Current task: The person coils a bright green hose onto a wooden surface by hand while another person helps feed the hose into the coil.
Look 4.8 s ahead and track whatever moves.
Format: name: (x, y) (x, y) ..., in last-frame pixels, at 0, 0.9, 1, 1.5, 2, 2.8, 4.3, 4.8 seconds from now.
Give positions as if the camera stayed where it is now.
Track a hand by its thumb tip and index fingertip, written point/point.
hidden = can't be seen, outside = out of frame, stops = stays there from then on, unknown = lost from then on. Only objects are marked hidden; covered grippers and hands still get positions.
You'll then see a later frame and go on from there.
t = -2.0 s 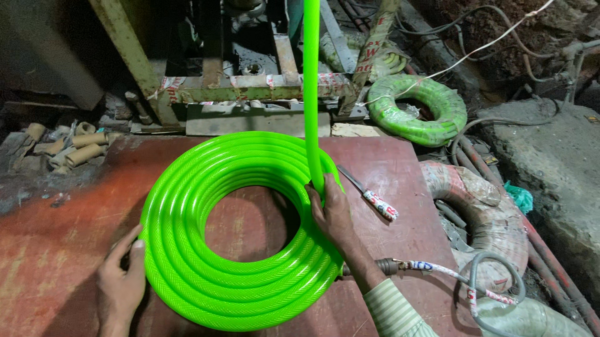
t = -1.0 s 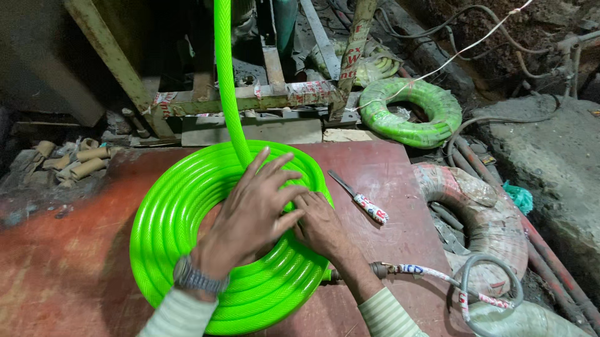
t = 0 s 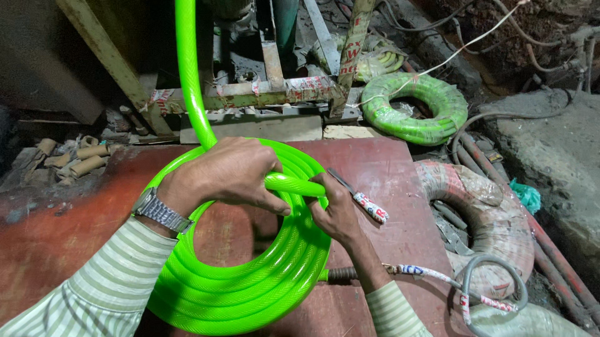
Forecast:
knife with red and white taped handle: (359, 198) (359, 198) (359, 198) (359, 198) (359, 198) (359, 198) (327, 238) (305, 181)
ribbed metal nozzle on a grey tube: (351, 273) (351, 273) (351, 273) (351, 273) (354, 276) (362, 289) (365, 236) (365, 236)
left hand: (284, 207)/(261, 191) (306, 172)/(307, 166) (302, 202)/(306, 184) (314, 232)/(298, 226) (317, 228)/(299, 225) (319, 224)/(303, 227) (291, 185)/(302, 158) (302, 195)/(294, 160)
right hand: (310, 195)/(308, 186) (298, 210)/(302, 202) (298, 216)/(304, 208) (324, 219)/(330, 203) (336, 286)/(335, 264) (377, 296)/(344, 275) (323, 245)/(329, 255) (300, 196)/(307, 210)

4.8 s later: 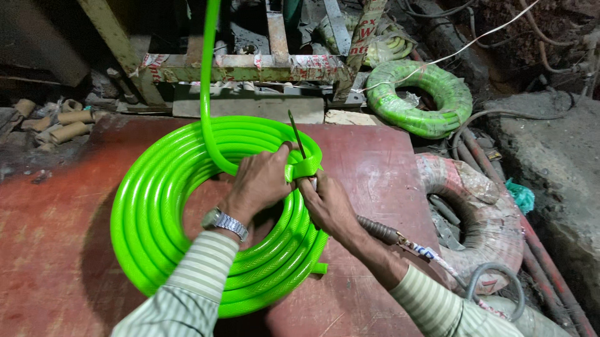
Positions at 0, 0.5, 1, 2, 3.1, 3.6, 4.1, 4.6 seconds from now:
long bright green hose: hidden hidden hidden (196, 128) (194, 117) (187, 118) (176, 117) (181, 113)
knife with red and white taped handle: (307, 167) (319, 201) (328, 230) (371, 181) stops
ribbed metal nozzle on a grey tube: (379, 230) (379, 230) (379, 230) (379, 230) (387, 202) (368, 188) (354, 201) (351, 204)
left hand: (301, 182)/(295, 144) (318, 204)/(320, 179) (314, 207)/(318, 189) (313, 207)/(328, 183) (312, 203)/(305, 195) (297, 209)/(300, 192) (283, 200)/(289, 198) (292, 216)/(289, 207)
right hand: (299, 182)/(305, 198) (307, 208)/(314, 221) (317, 232)/(323, 246) (361, 189)/(370, 189) (386, 221)/(397, 211) (368, 200)/(369, 195) (338, 228)/(357, 224) (333, 227)/(344, 232)

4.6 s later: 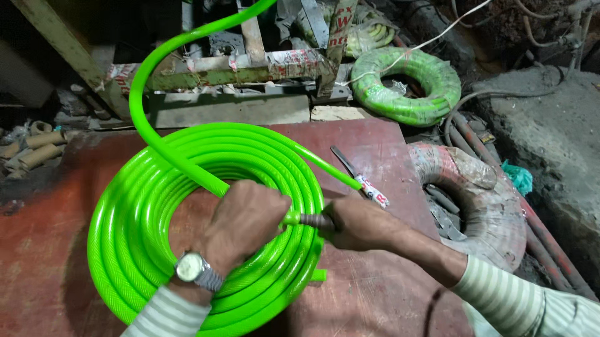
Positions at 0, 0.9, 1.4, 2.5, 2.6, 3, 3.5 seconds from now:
long bright green hose: (143, 126) (142, 122) (153, 129) (148, 129) (147, 127) (141, 118) (115, 133)
ribbed metal nozzle on a grey tube: (326, 222) (331, 234) (311, 230) (342, 213) (350, 206) (352, 218) (335, 226)
left hand: (279, 225)/(274, 216) (285, 238)/(275, 221) (283, 262)/(279, 255) (293, 218)/(278, 208) (270, 218)/(256, 220) (284, 221)/(269, 208) (207, 178)/(184, 144)
right hand: (323, 233)/(336, 236) (317, 265)/(346, 260) (319, 216)/(316, 215) (338, 216)/(342, 208) (347, 211)/(351, 202) (328, 226)/(328, 214) (266, 222)/(271, 177)

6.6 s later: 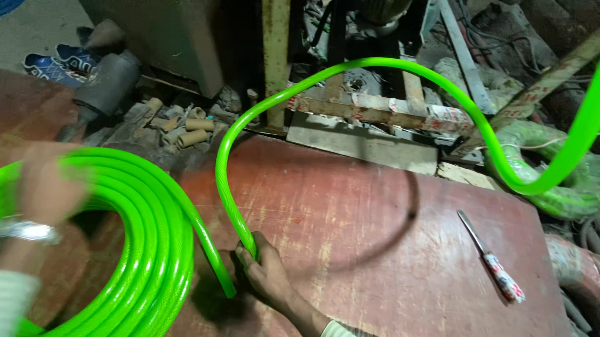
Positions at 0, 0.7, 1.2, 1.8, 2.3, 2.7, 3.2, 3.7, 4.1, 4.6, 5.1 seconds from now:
large bright green hose coil: (80, 245) (127, 317) (127, 317) (127, 317) (127, 317) (127, 317) (127, 317) (127, 317) hidden hidden hidden
long bright green hose: (309, 82) (314, 78) (341, 110) (346, 256) (304, 250) (321, 261) (344, 255) (334, 282) (323, 273) (321, 267) (312, 274)
ribbed metal nozzle on a grey tube: hidden (353, 336) (353, 336) outside outside (384, 323) (480, 329) (488, 330) stops
left hand: (79, 172)/(78, 150) (242, 204)/(234, 184) (278, 205)/(283, 184) (243, 255)/(278, 268) (211, 203)/(216, 228) (274, 260)/(254, 256) (291, 221)/(273, 224) (290, 290)/(265, 268) (273, 235)/(258, 244) (259, 248)/(252, 245) (250, 229)/(248, 226)
right hand: (241, 249)/(245, 251) (473, 182)/(527, 170) unknown

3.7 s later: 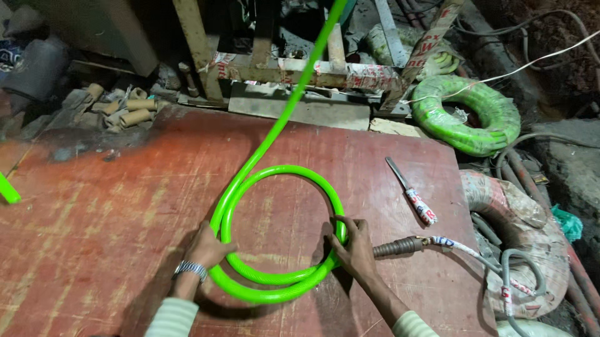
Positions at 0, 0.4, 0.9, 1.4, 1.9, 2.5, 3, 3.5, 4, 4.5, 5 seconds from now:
long bright green hose: (277, 232) (265, 225) (264, 220) (255, 227) (253, 221) (260, 220) (272, 216) (276, 219) (273, 222) (269, 223) (266, 224)
left hand: (238, 244)/(215, 229) (215, 197)/(204, 208) (205, 212)/(200, 210) (195, 196)/(194, 194) (202, 220)/(214, 198) (219, 202)/(218, 183) (217, 193)/(215, 183) (227, 207)/(216, 183) (228, 216)/(214, 187) (228, 214)/(218, 189) (233, 194)/(228, 177)
right hand: (330, 235)/(335, 214) (319, 234)/(324, 218) (316, 234)/(328, 213) (303, 237)/(308, 233) (318, 177)/(296, 173) (422, 177)/(427, 167) (336, 229)/(330, 216) (357, 242)/(346, 231) (330, 267)/(324, 252) (307, 281)/(301, 263) (291, 289)/(295, 259)

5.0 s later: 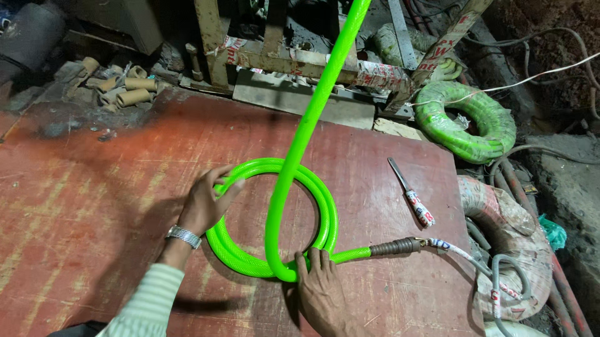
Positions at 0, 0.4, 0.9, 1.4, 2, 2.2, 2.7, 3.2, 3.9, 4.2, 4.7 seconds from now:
long bright green hose: (271, 218) (273, 220) (273, 220) (270, 219) (265, 222) (263, 222) (260, 223) (258, 222) (266, 221) stops
ribbed metal nozzle on a grey tube: (396, 246) (397, 248) (396, 264) stops
left hand: (240, 185)/(234, 168) (245, 212)/(255, 197) (231, 213)/(243, 202) (221, 215)/(229, 209) (217, 223)/(219, 222) (213, 220)/(215, 231) (198, 204)/(199, 208) (194, 207)/(194, 217) (203, 209)/(198, 191) (203, 209)/(196, 182) (229, 214)/(203, 181)
right hand: (291, 285)/(297, 255) (345, 268)/(348, 244) (359, 270)/(369, 255) (307, 274)/(310, 255) (301, 276)/(296, 267) (299, 275)/(297, 269) (297, 277)/(293, 272) (296, 277)/(295, 273) (238, 299)/(242, 266) (235, 288)/(234, 261) (235, 287)/(239, 259)

